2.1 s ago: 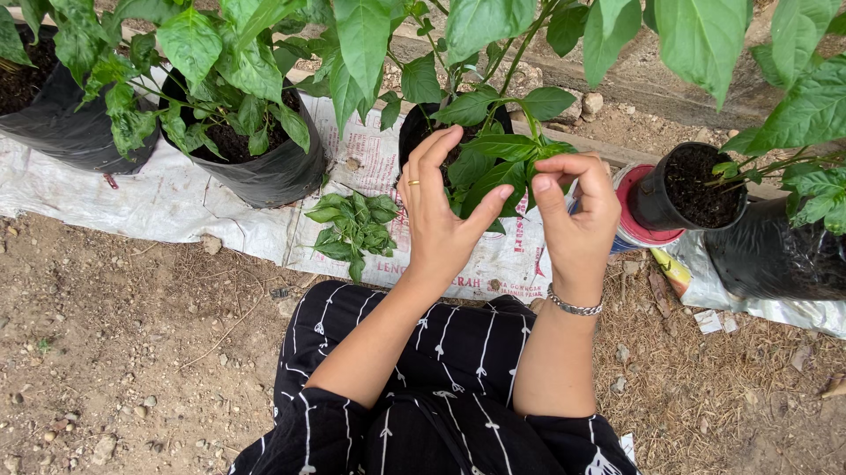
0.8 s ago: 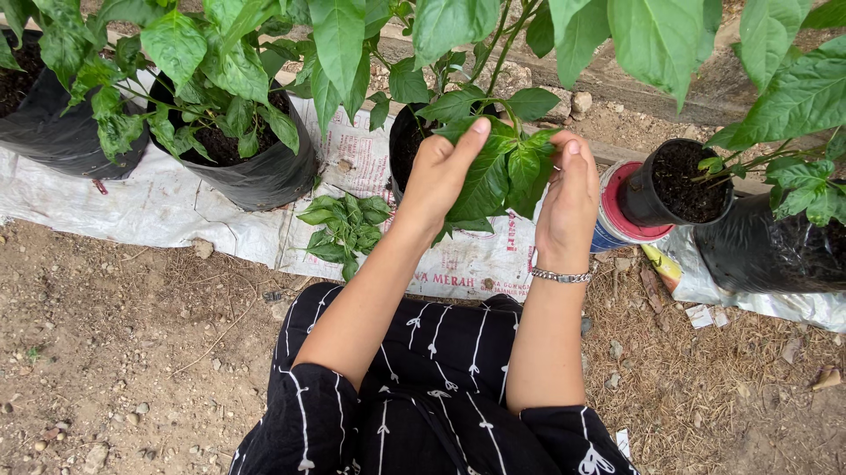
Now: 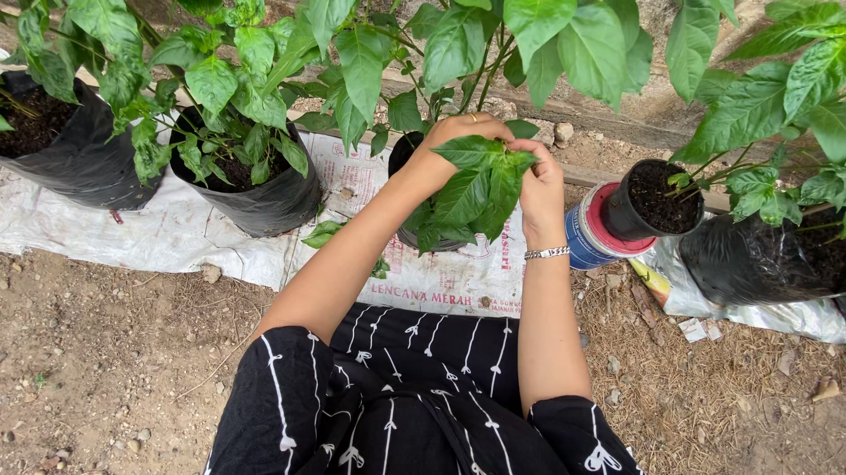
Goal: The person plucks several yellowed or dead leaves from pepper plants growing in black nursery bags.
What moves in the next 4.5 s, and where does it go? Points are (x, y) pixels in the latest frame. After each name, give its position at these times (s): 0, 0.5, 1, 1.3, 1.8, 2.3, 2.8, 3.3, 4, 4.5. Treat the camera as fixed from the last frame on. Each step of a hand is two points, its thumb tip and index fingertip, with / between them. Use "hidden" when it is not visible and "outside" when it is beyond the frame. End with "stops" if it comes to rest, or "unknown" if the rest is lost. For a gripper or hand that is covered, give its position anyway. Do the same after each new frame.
left hand: (494, 152)/(503, 140) (499, 103)/(495, 115) (470, 84)/(481, 82) (489, 100)/(488, 86) (512, 104)/(508, 101) (468, 138)/(463, 100) (460, 86)/(446, 54) (475, 38)/(463, 21) (422, 90)/(421, 54) (489, 225)/(491, 198)
right hand: (515, 156)/(511, 144) (527, 140)/(520, 133) (531, 135)/(519, 125) (531, 137)/(524, 123) (520, 144)/(520, 125) (579, 149)/(583, 134) (540, 123)/(538, 113) (590, 46)/(604, 34) (565, 133)/(574, 100) (664, 215)/(657, 202)

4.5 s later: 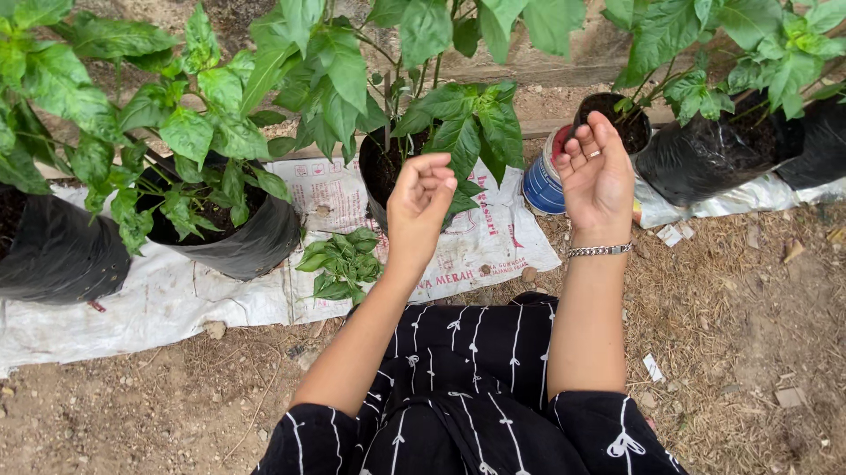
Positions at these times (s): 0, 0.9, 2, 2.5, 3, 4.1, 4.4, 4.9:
left hand: (453, 183)/(447, 158) (638, 233)/(646, 225) (712, 80)/(711, 59) (697, 84)/(708, 61) (668, 107)/(669, 86) (633, 69)/(623, 51) (618, 57)/(611, 41) (624, 79)/(623, 68)
right hand: (605, 125)/(595, 116) (804, 233)/(794, 221) (749, 82)/(765, 53) (743, 85)/(757, 64) (711, 104)/(714, 92) (729, 107)/(716, 102) (702, 100)/(694, 92) (665, 103)/(666, 96)

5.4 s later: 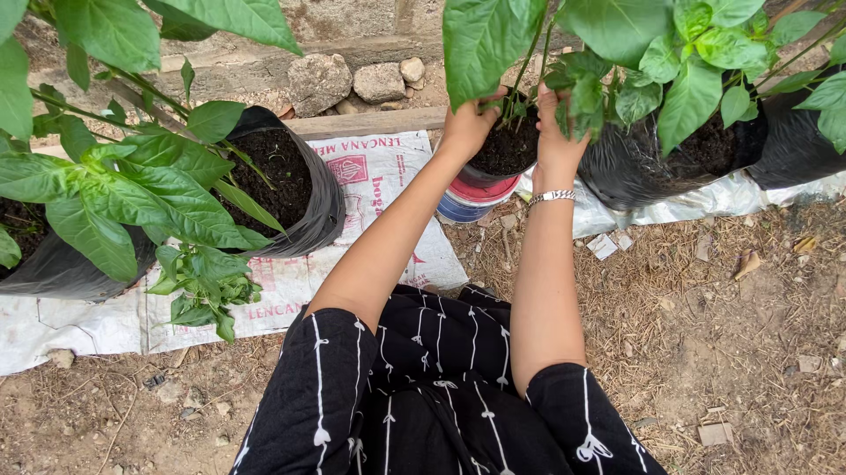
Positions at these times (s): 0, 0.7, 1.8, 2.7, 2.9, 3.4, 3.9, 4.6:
yellowed pepper leaf: hidden hidden hidden outside outside hidden hidden (682, 149)
left hand: (496, 108)/(499, 90) (512, 101)/(500, 102) (467, 112)/(472, 107) (501, 85)/(519, 86) (526, 53)/(542, 26) (590, 12)/outside (565, 12)/outside (443, 82)/(462, 54)
right hand: (544, 96)/(552, 98) (537, 109)/(545, 101) (551, 146)/(554, 128) outside (635, 1)/outside outside outside (747, 119)/(741, 108)

